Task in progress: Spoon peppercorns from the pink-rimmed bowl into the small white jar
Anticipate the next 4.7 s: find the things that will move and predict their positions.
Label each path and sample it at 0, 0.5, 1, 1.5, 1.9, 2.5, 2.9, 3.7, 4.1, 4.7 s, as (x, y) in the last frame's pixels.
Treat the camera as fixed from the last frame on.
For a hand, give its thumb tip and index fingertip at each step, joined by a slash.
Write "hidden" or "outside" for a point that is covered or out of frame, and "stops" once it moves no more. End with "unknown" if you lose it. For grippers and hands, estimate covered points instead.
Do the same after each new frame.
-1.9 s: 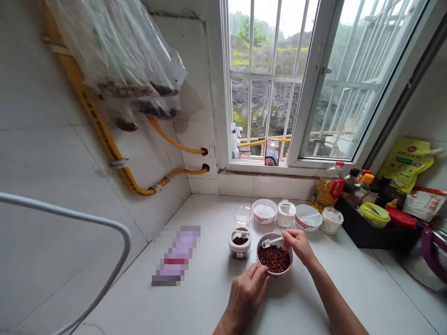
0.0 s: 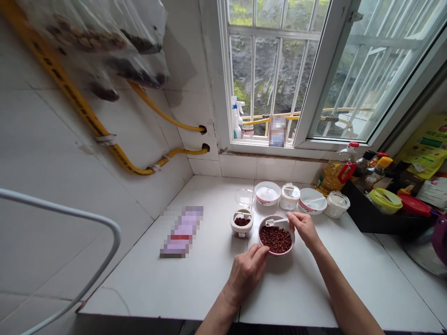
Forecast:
small white plastic spoon: (277, 221) (250, 218) (280, 224) (273, 227) (274, 227) (274, 225) (257, 214) (275, 228) stops
right hand: (286, 212)/(292, 229) (256, 215)/(265, 229) (282, 216)/(291, 231) (279, 219)/(289, 234) (281, 218)/(291, 235) (283, 215)/(290, 233) (264, 212)/(270, 227) (277, 220)/(286, 234) stops

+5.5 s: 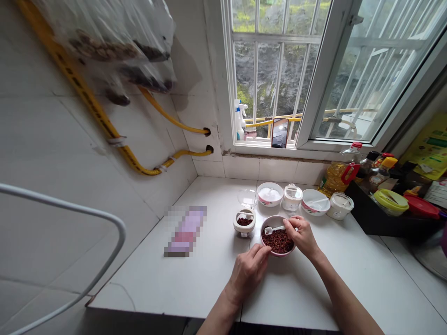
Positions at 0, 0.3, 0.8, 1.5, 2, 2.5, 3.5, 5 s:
small white plastic spoon: (275, 229) (275, 228) (265, 214) (282, 227) (277, 227) (275, 227) (273, 227) (273, 230)
right hand: (282, 219)/(292, 236) (284, 218)/(292, 236) (275, 207)/(279, 225) (281, 217)/(289, 229) (281, 216)/(293, 231) (281, 215)/(290, 231) (279, 217)/(289, 232) (277, 218)/(288, 235)

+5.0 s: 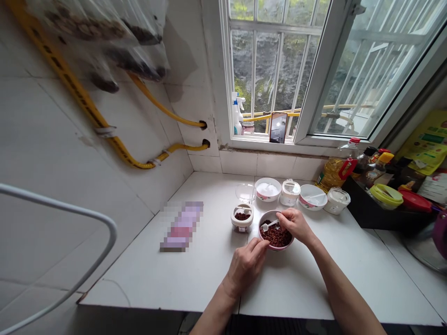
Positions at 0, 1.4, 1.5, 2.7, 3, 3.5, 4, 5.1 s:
small white plastic spoon: (271, 224) (254, 214) (268, 209) (270, 223) (272, 222) (272, 220) (265, 206) (272, 222)
right hand: (276, 212)/(286, 229) (264, 211)/(267, 222) (272, 207)/(275, 219) (275, 212)/(285, 229) (279, 211)/(287, 227) (279, 209)/(286, 225) (272, 202)/(273, 219) (277, 212)/(287, 227)

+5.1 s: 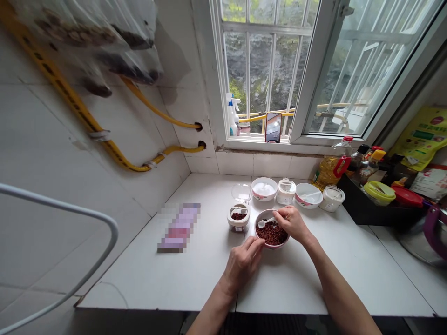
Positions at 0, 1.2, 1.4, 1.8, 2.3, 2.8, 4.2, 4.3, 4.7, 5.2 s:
small white plastic spoon: (268, 221) (270, 225) (268, 228) (271, 223) (269, 219) (246, 215) (270, 221) (270, 222) (268, 223) (268, 226)
right hand: (272, 211)/(283, 226) (274, 215)/(288, 228) (271, 217)/(286, 229) (275, 213)/(286, 227) (274, 209)/(283, 224) (255, 210)/(261, 223) (274, 212)/(286, 225) (274, 212)/(286, 225) (272, 213)/(283, 228) (272, 214)/(283, 228)

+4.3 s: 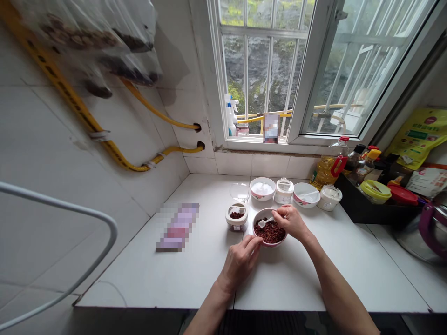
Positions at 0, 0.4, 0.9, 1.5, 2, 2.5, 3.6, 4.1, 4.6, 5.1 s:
small white plastic spoon: (267, 221) (266, 222) (265, 224) (266, 224) (266, 214) (257, 209) (265, 224) (267, 221) (255, 202) (271, 212)
right hand: (271, 211)/(283, 224) (270, 212)/(280, 226) (269, 213)/(280, 227) (270, 214)/(280, 227) (273, 204)/(279, 220) (263, 206)/(269, 218) (268, 214)/(280, 228) (271, 211)/(280, 225) (263, 198)/(266, 214) (274, 204)/(284, 218)

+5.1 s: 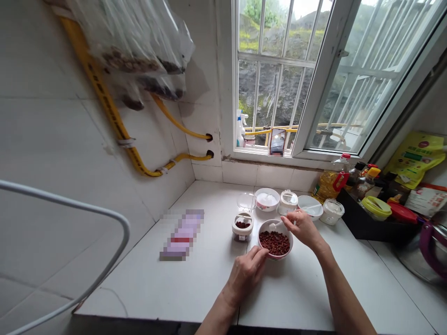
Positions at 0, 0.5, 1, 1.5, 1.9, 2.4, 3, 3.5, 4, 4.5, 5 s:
small white plastic spoon: (278, 223) (274, 228) (277, 229) (275, 230) (273, 231) (271, 231) (273, 228) (273, 228) (264, 213) (275, 221) (274, 229)
right hand: (281, 216)/(290, 230) (277, 220)/(282, 232) (280, 219)/(288, 233) (281, 217)/(290, 233) (278, 219)/(287, 234) (278, 218)/(285, 235) (280, 215)/(286, 233) (280, 216)/(286, 232) (272, 205)/(274, 222) (279, 213)/(285, 227) (277, 219)/(284, 233)

